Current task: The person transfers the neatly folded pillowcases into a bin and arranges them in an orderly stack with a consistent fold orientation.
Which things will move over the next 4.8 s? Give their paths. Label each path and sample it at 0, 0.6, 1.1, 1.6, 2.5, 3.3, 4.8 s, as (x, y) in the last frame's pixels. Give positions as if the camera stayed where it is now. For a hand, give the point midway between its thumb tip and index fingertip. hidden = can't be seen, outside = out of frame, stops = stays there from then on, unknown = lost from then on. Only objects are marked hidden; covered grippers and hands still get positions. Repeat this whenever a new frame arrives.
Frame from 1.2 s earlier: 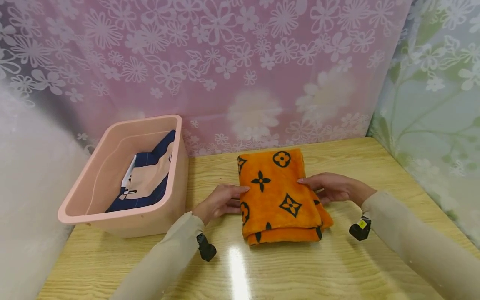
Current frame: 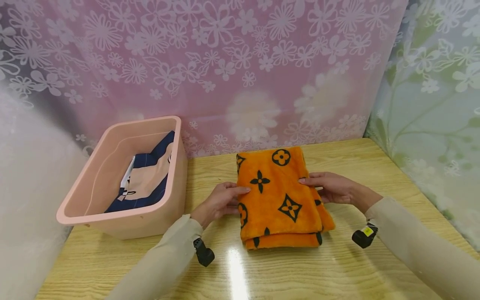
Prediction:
folded orange patterned pillowcase: (278, 198) (281, 177) (268, 160) (240, 147) (168, 145) (129, 158) (127, 164)
left hand: (252, 187) (251, 167) (236, 148) (210, 136) (147, 131) (109, 148) (115, 153)
right hand: (304, 179) (308, 159) (299, 140) (274, 127) (204, 123) (165, 138) (165, 148)

